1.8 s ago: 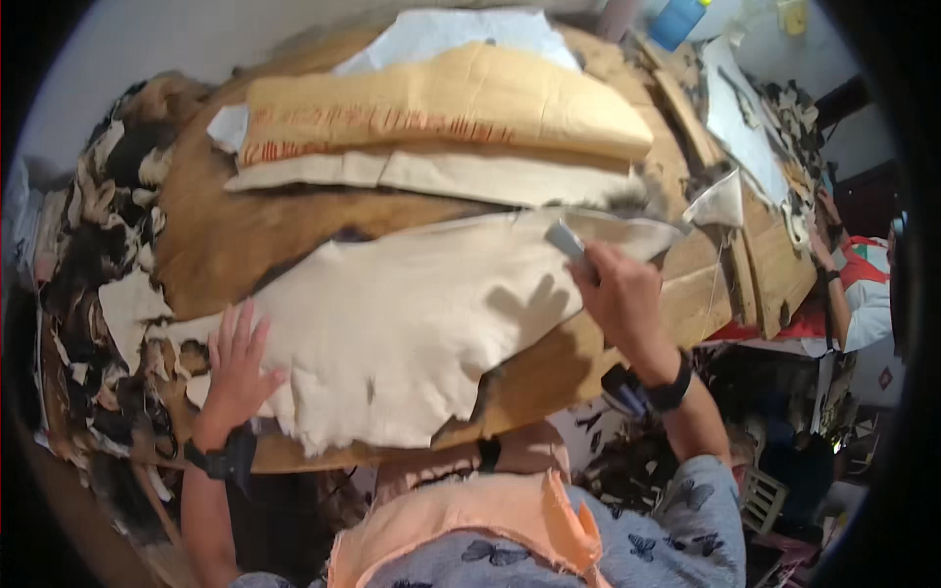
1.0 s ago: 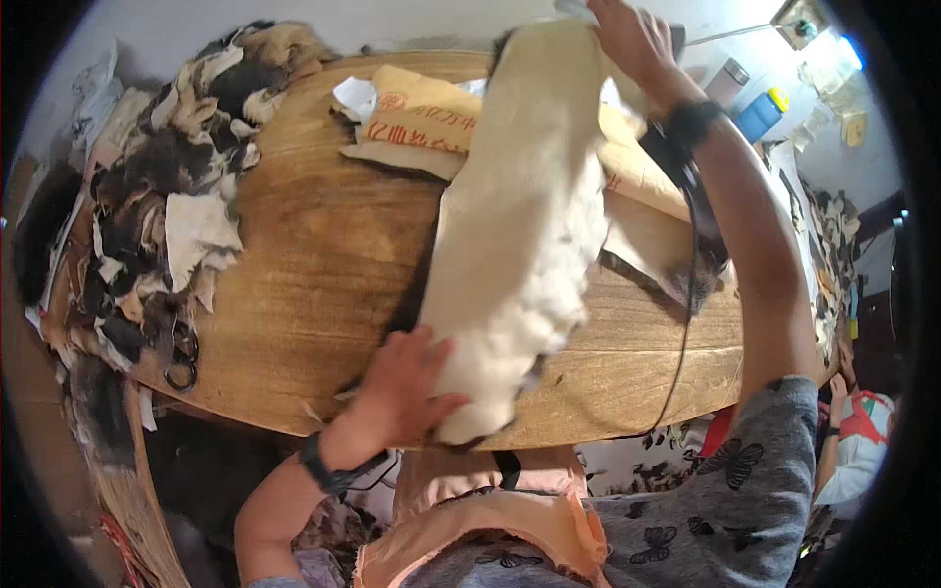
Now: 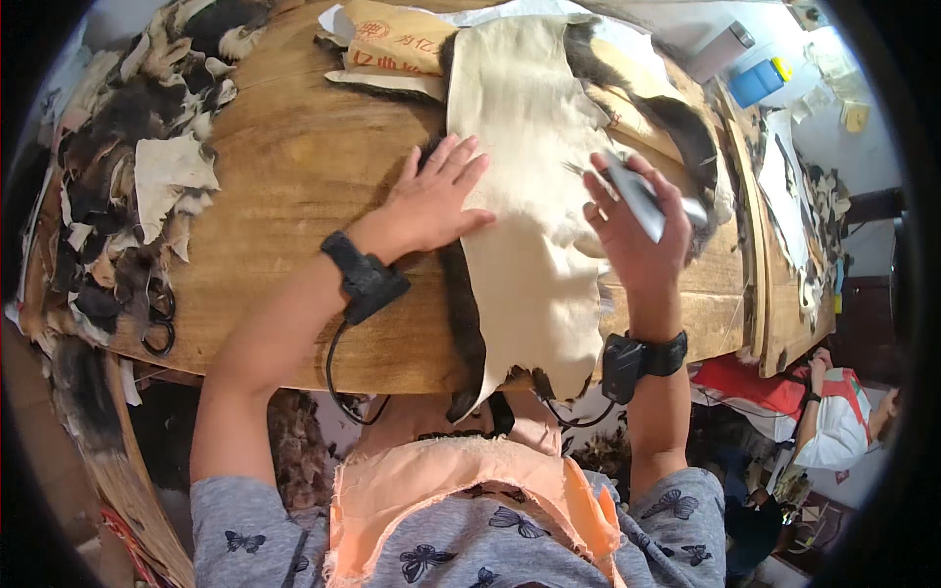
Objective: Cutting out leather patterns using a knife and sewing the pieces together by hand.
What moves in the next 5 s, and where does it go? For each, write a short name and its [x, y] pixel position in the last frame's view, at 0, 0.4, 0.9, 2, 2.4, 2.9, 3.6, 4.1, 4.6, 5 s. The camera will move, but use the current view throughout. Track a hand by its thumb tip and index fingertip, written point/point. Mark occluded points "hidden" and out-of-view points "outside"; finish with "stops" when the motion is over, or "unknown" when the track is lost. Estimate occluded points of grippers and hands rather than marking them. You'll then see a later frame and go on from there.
fan-bladed metal knife: [635, 198] [527, 207] [515, 224] [504, 229] [513, 224] [530, 189] [503, 219] [491, 185] [496, 186] [491, 165]
left hand: [489, 216]/[475, 153] [435, 201]/[440, 157] [459, 200]/[475, 163] unknown
right hand: [660, 174]/[625, 156] [497, 198]/[483, 205] [489, 219]/[481, 223] [480, 245]/[477, 241] [488, 237]/[475, 245] [513, 172]/[485, 171] [482, 218]/[473, 221] [468, 189]/[468, 194] [474, 190]/[469, 195] [466, 172]/[464, 176]

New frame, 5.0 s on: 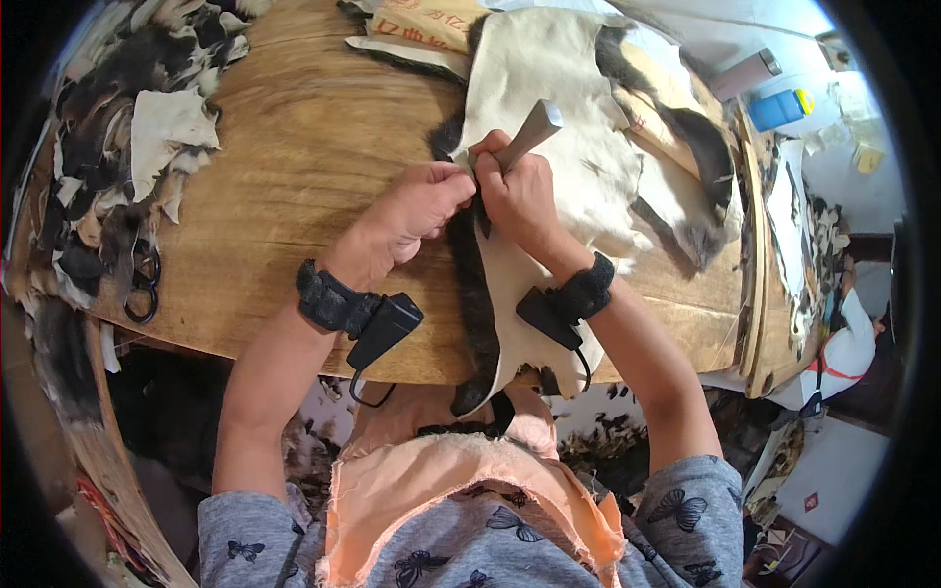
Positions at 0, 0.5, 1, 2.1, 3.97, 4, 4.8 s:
large cream fur hide: [566, 191] [566, 191] [566, 191] [566, 191] [481, 186] [472, 187] [511, 269]
fan-bladed metal knife: [510, 153] [511, 118] [512, 100] [620, 111] hidden hidden hidden
narrow fur-edged hide strip: [465, 165] [467, 159] [466, 157] [347, 305] hidden hidden hidden
left hand: [472, 189]/[471, 204] [487, 174]/[476, 195] [472, 165]/[467, 192] [303, 373]/[292, 391] [266, 322]/[257, 318] [265, 321]/[257, 320] [282, 202]/[261, 218]
right hand: [484, 156]/[481, 161] [485, 128]/[477, 130] [484, 109]/[476, 109] [594, 109]/[575, 109] [607, 48]/[605, 47] [599, 50]/[598, 46] [692, 285]/[695, 287]

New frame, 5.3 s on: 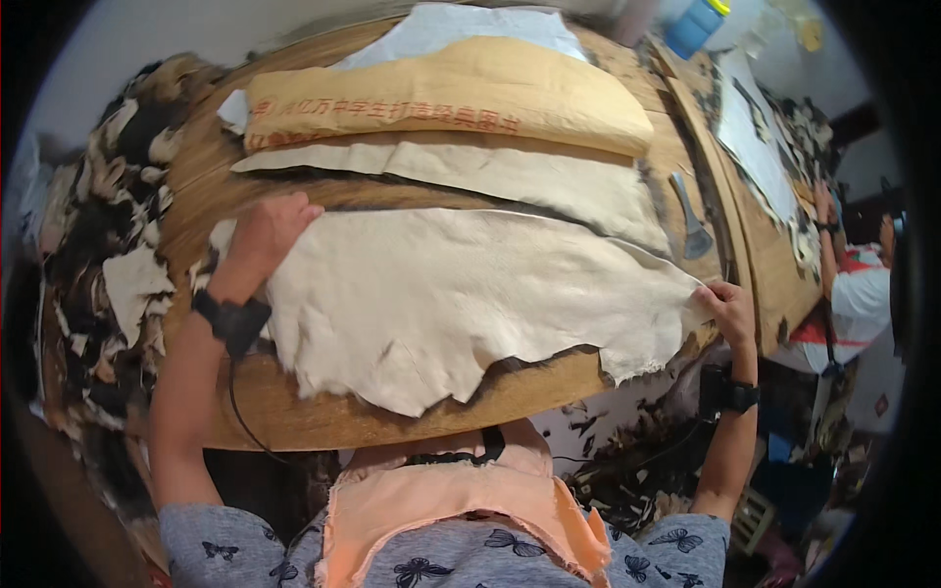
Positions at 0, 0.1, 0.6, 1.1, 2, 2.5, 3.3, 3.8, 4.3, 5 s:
large cream fur hide: [456, 291] [436, 277] [430, 274] [423, 273] [417, 278] [420, 282] [372, 278] [357, 265] [353, 253] [415, 286]
left hand: [316, 211]/[294, 217] [292, 193]/[271, 199] [315, 174]/[298, 180] [367, 259]/[348, 203] [363, 235]/[347, 189] [376, 222]/[361, 172] [286, 181]/[289, 167] [245, 202]/[242, 212] [234, 193]/[225, 192] [283, 209]/[264, 184]
right hand: [699, 289]/[698, 295] [680, 279]/[682, 283] [682, 252]/[687, 255] [516, 209]/[524, 203] [529, 199]/[529, 191] [435, 186]/[392, 171] [412, 273]/[395, 223] [413, 271]/[397, 223] [407, 254]/[386, 205] [278, 172]/[289, 171]

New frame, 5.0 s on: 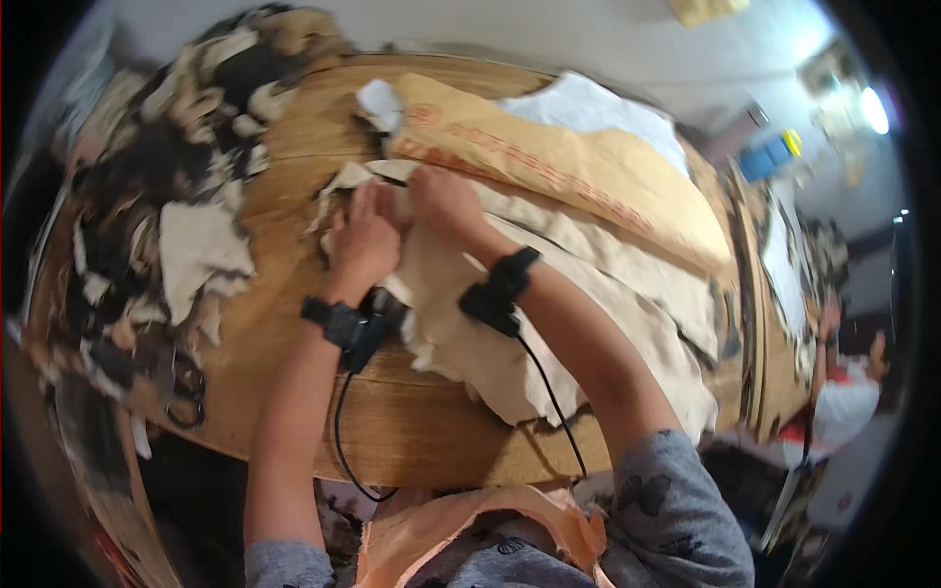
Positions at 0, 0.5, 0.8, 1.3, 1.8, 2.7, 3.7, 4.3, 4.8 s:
large cream fur hide: [507, 338] [512, 318] [534, 335] [580, 349] [592, 356] [598, 359] [547, 334] [513, 330] [524, 337]
left hand: [408, 226]/[388, 191] [385, 218]/[370, 185] [359, 212]/[350, 179] [543, 304]/[556, 262] [545, 308]/[557, 260] [549, 321]/[560, 272] [571, 312]/[556, 261] [524, 256]/[481, 225] [528, 258]/[485, 223]
right hand: [414, 186]/[421, 189] [631, 298]/[631, 302] [700, 366]/[694, 373] [711, 401]/[704, 408] [709, 394]/[705, 407] [717, 378]/[718, 393] [731, 318]/[732, 327] [726, 290]/[730, 301] [713, 248]/[706, 259]

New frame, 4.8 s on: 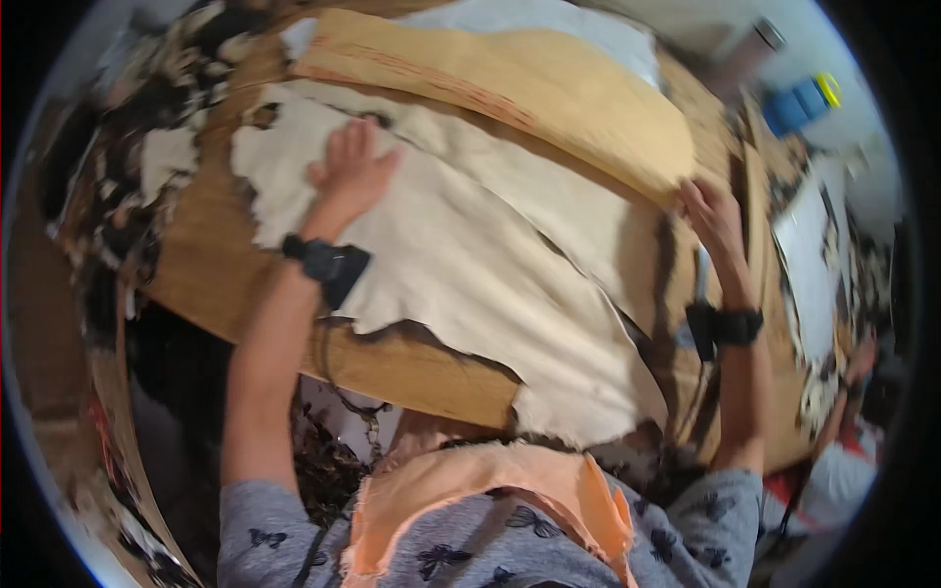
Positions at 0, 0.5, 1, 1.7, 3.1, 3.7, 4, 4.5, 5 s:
large cream fur hide: [448, 257] [478, 279] [461, 269] [498, 289] [484, 275] [454, 256] stops
fan-bladed metal knife: [698, 291] [698, 291] [698, 291] [698, 291] [694, 277] [695, 290] [620, 388] [572, 330] [584, 333]
left hand: [398, 155]/[367, 124] [505, 280]/[495, 218] [511, 278]/[491, 217] [550, 336]/[551, 275] [596, 388]/[609, 319] [606, 381]/[622, 319] [622, 372]/[642, 326] [602, 330]/[577, 304] [613, 336]/[590, 310]
right hand: [684, 181]/[679, 199] [643, 277]/[645, 280] [600, 297]/[607, 296] [627, 329]/[633, 329] [685, 278]/[704, 270] [681, 296]/[694, 287] [615, 391]/[623, 375] [624, 275]/[614, 268] [612, 288]/[606, 279]

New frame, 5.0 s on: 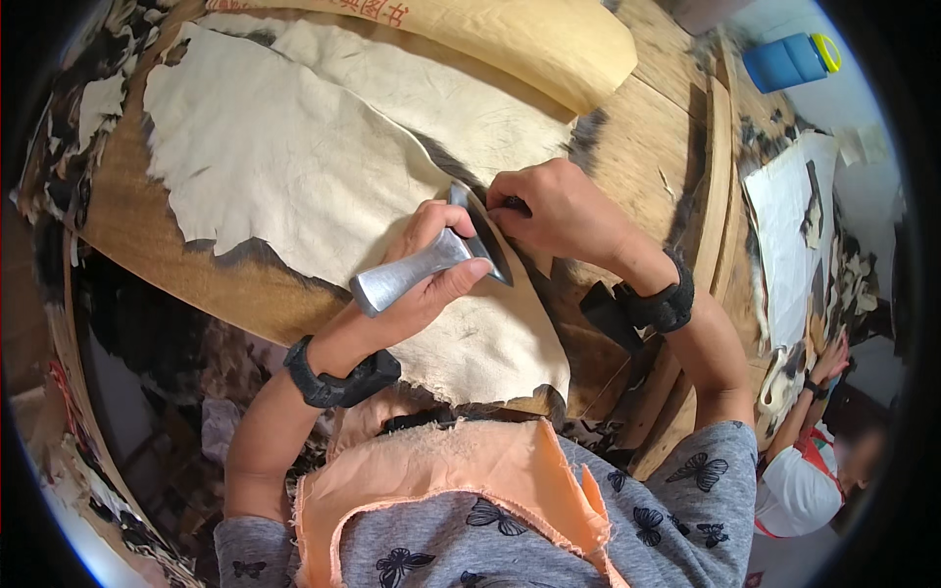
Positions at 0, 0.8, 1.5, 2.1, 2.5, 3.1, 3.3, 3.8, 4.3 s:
fan-bladed metal knife: [438, 259] [449, 270] [460, 279] [414, 242] [421, 250] [433, 258] [434, 261] [406, 222] [380, 191]
left hand: [488, 268]/[463, 235] [499, 281]/[468, 239] [509, 299]/[488, 263] [462, 241]/[442, 221] [465, 253]/[446, 234] [484, 268]/[453, 234] [494, 287]/[457, 237] [452, 217]/[419, 197] [425, 190]/[392, 168]
right hand: [504, 212]/[498, 202] [503, 207]/[497, 201] [491, 198]/[486, 190] [505, 221]/[506, 207] [497, 216]/[504, 207] [504, 213]/[504, 211] [504, 216]/[501, 211] [495, 205]/[492, 201] [489, 198]/[489, 202]

